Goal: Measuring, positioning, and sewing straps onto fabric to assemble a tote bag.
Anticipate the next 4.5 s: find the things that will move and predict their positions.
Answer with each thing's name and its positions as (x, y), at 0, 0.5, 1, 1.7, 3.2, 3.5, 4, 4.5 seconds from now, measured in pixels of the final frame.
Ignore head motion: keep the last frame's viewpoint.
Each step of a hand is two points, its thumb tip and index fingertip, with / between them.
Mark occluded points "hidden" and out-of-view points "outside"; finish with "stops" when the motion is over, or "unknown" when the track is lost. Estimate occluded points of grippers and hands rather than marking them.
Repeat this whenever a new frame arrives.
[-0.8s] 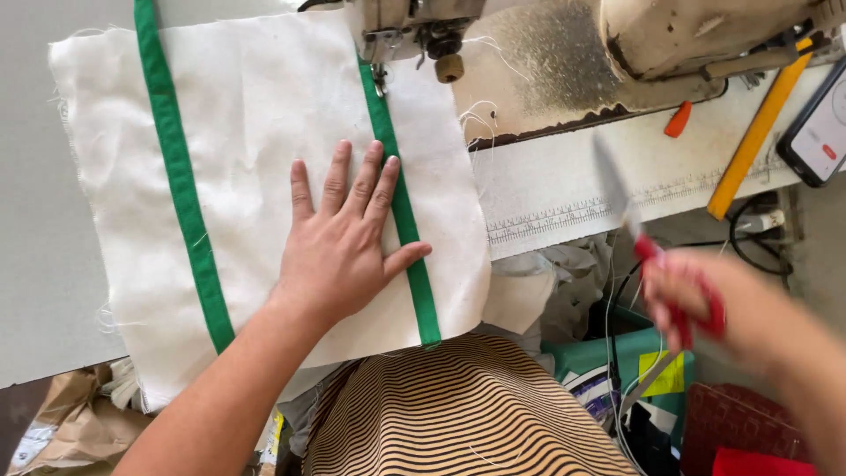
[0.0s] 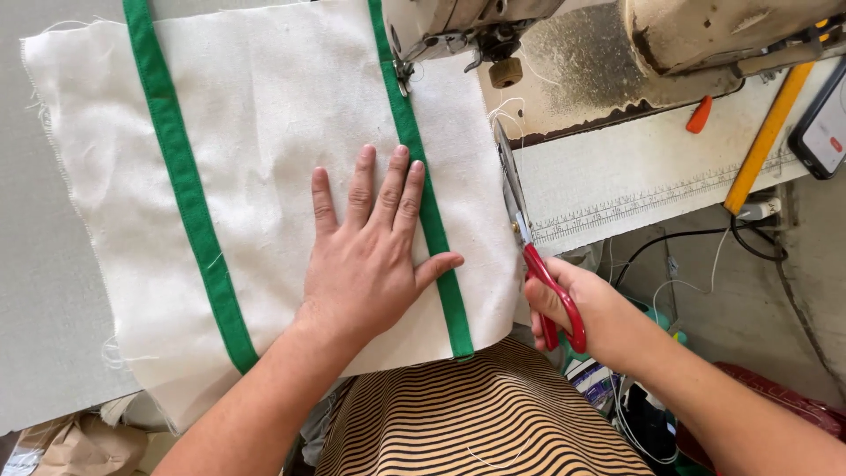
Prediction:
red-handled scissors: (533, 254) (512, 183) (535, 193) (595, 86) (611, 78) stops
white fabric panel with green strap: (284, 192) (273, 187) (285, 194) (295, 204) (294, 157) (292, 139) (279, 83) (274, 61)
left hand: (465, 262)/(421, 160) (463, 259)/(418, 159) (466, 260)/(420, 161) (461, 258)/(415, 160) (449, 266)/(419, 178) (448, 264)/(414, 167) (435, 205)/(398, 105) (428, 185)/(392, 86)
right hand: (525, 283)/(523, 304) (510, 203)/(515, 245) (546, 205)/(542, 251) (581, 141)/(602, 133) (468, 301)/(452, 265) (467, 297)/(447, 254) (461, 240)/(432, 197) (454, 227)/(431, 182)

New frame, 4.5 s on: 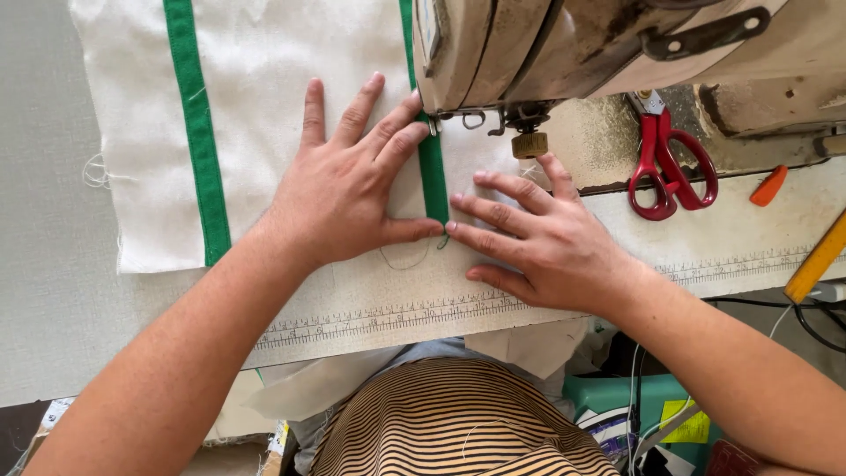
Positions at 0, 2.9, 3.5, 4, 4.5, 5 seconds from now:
red-handled scissors: (661, 143) (667, 107) (660, 165) (422, 305) (562, 254) (699, 140)
white fabric panel with green strap: (307, 93) (162, 204) (186, 287) (187, 294) (48, 300) (91, 255)
left hand: (445, 229)/(424, 122) (80, 247)/outside (312, 230)/(242, 148) (324, 267)/(232, 191) (198, 269)/(171, 162) (80, 146)/outside
right hand: (465, 276)/(448, 226) (684, 139)/(701, 110) (673, 203)/(661, 197) (422, 328)/(455, 365) (560, 298)/(561, 284) (367, 237)/(353, 159)

